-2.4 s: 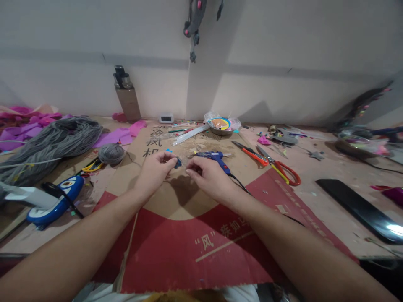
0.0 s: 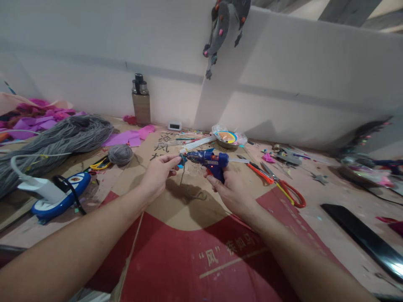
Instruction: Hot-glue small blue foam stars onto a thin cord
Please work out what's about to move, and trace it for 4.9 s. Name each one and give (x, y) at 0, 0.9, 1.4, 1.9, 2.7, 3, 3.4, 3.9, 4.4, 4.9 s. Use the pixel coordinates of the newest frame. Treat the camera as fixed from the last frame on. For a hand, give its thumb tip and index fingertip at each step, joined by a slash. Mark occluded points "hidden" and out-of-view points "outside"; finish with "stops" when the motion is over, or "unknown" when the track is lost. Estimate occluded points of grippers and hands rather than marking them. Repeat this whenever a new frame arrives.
blue hot glue gun: (211, 160) (212, 160) (211, 160) (212, 160) (212, 160) (212, 160) (213, 160) (219, 161) (228, 167) (228, 167)
blue foam star with gray cord: (183, 159) (183, 159) (181, 158) (183, 159) (181, 158) (183, 160) (181, 157) (178, 157) (186, 162) (190, 166)
left hand: (184, 158)/(182, 159) (184, 159)/(182, 160) (182, 157)/(180, 158) (184, 158)/(182, 159) (183, 157)/(180, 158) (185, 159)/(183, 160) (183, 157)/(180, 158) (179, 156)/(175, 157) (187, 163)/(183, 161) (191, 162)/(189, 162)
right hand: (207, 173)/(206, 165) (209, 172)/(207, 159) (210, 173)/(207, 160) (209, 173)/(207, 157) (210, 174)/(208, 158) (209, 173)/(207, 158) (209, 174)/(207, 159) (217, 168)/(220, 170) (186, 167)/(192, 158) (195, 166)/(194, 165)

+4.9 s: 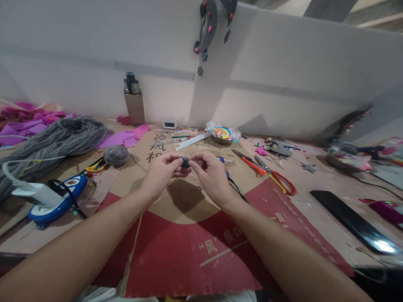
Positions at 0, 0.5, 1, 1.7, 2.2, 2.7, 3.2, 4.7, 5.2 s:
blue foam star with gray cord: (185, 163) (184, 163) (186, 166) (188, 169) (185, 168) (190, 170) (190, 172) (188, 176) (187, 173)
left hand: (186, 159)/(185, 160) (185, 159)/(182, 161) (189, 162)/(185, 164) (190, 164)/(188, 166) (187, 162)/(184, 165) (188, 161)/(191, 167) (190, 163)/(191, 171) (188, 170)/(184, 176) (186, 168)/(184, 172)
right hand: (191, 162)/(190, 161) (190, 163)/(191, 165) (190, 163)/(189, 161) (192, 166)/(193, 168) (188, 166)/(187, 166) (194, 164)/(196, 167) (194, 166)/(196, 170) (188, 168)/(189, 170) (190, 168)/(191, 169)

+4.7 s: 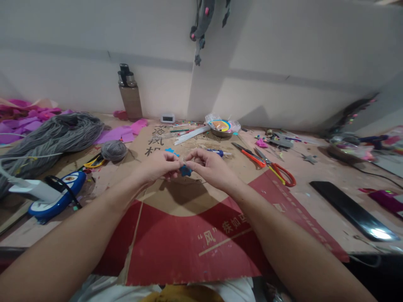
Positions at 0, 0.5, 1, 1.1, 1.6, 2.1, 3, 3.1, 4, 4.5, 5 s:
blue hot glue gun: (217, 153) (217, 153) (217, 153) (217, 153) (217, 153) (217, 153) (217, 153) (217, 153) (207, 151) (209, 155) (213, 126)
blue foam star with gray cord: (186, 169) (185, 166) (188, 167) (187, 167) (187, 167) (183, 160) (176, 147) (176, 147) (173, 145) (170, 145) (169, 151)
left hand: (186, 164)/(182, 170) (184, 162)/(182, 166) (186, 159)/(185, 164) (188, 160)/(186, 165) (186, 164)/(184, 167) (184, 159)/(179, 164) (174, 146)/(171, 150) (174, 146)/(171, 150) (169, 144)/(169, 148) (166, 145)/(166, 147) (166, 150)/(167, 153)
right hand: (186, 162)/(187, 164) (188, 161)/(189, 162) (190, 161)/(190, 163) (190, 161)/(190, 163) (189, 162)/(188, 164) (188, 164)/(184, 165) (199, 145)/(196, 147) (189, 151)/(191, 148) (204, 152)/(206, 156) (215, 167)/(215, 164) (206, 141)/(206, 135)

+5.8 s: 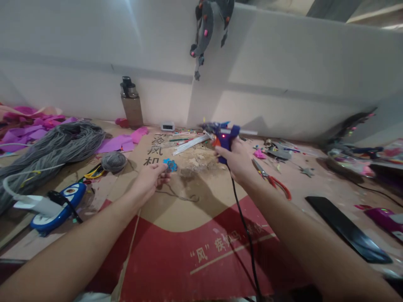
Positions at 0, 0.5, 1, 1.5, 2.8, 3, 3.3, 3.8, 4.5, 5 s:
blue hot glue gun: (224, 136) (280, 148) (388, 193) (371, 144) (213, 155) (204, 161) stops
blue foam star with gray cord: (171, 167) (175, 166) (181, 168) (182, 171) (179, 159) stops
left hand: (169, 165)/(169, 169) (172, 166)/(171, 169) (179, 168)/(177, 172) (180, 171)/(178, 175) (176, 160)/(176, 162) (176, 162)/(175, 165) (174, 160)/(174, 163) (175, 163)/(176, 163) stops
right hand: (214, 148)/(217, 141) (267, 154)/(269, 150) (357, 194)/(371, 194) (344, 141)/(354, 139) (206, 163)/(204, 162) (201, 171)/(199, 161) (202, 170)/(199, 160) (200, 172)/(198, 164) stops

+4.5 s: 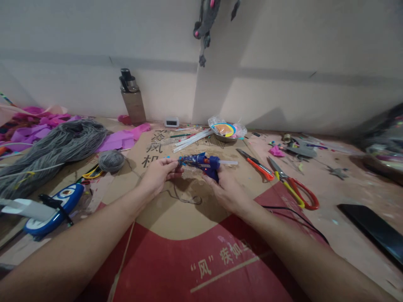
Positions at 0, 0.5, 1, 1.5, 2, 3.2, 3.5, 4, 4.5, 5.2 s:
blue hot glue gun: (205, 163) (206, 163) (205, 163) (205, 162) (205, 163) (206, 162) (206, 162) (207, 162) (206, 162) (227, 152)
right hand: (204, 174)/(203, 164) (205, 174)/(204, 166) (204, 175)/(203, 165) (205, 175)/(203, 165) (205, 174)/(203, 164) (205, 175)/(204, 164) (205, 175)/(204, 164) (205, 174)/(204, 163) (205, 174)/(204, 164) (221, 160)/(222, 161)

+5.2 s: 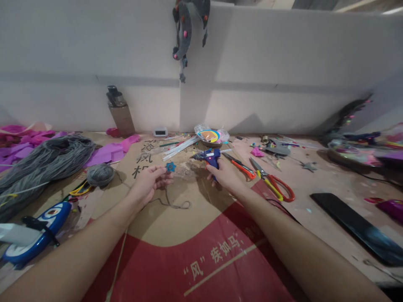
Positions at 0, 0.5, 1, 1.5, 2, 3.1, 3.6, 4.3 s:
blue hot glue gun: (211, 158) (216, 165) stops
blue foam star with gray cord: (170, 167) (182, 173) (182, 174) (182, 172) (183, 176) (182, 174) (184, 175) (181, 177)
left hand: (168, 169)/(167, 170) (179, 174)/(176, 174) (179, 175)/(176, 175) (181, 177)/(176, 174) (181, 180)/(179, 181) (182, 178)/(179, 180) (186, 180)/(181, 183) (183, 180)/(177, 183)
right hand: (208, 166)/(209, 167) (178, 184)/(184, 173) (178, 184)/(184, 173) (183, 176)/(186, 177) (184, 178)/(187, 181) (182, 179)/(187, 181) stops

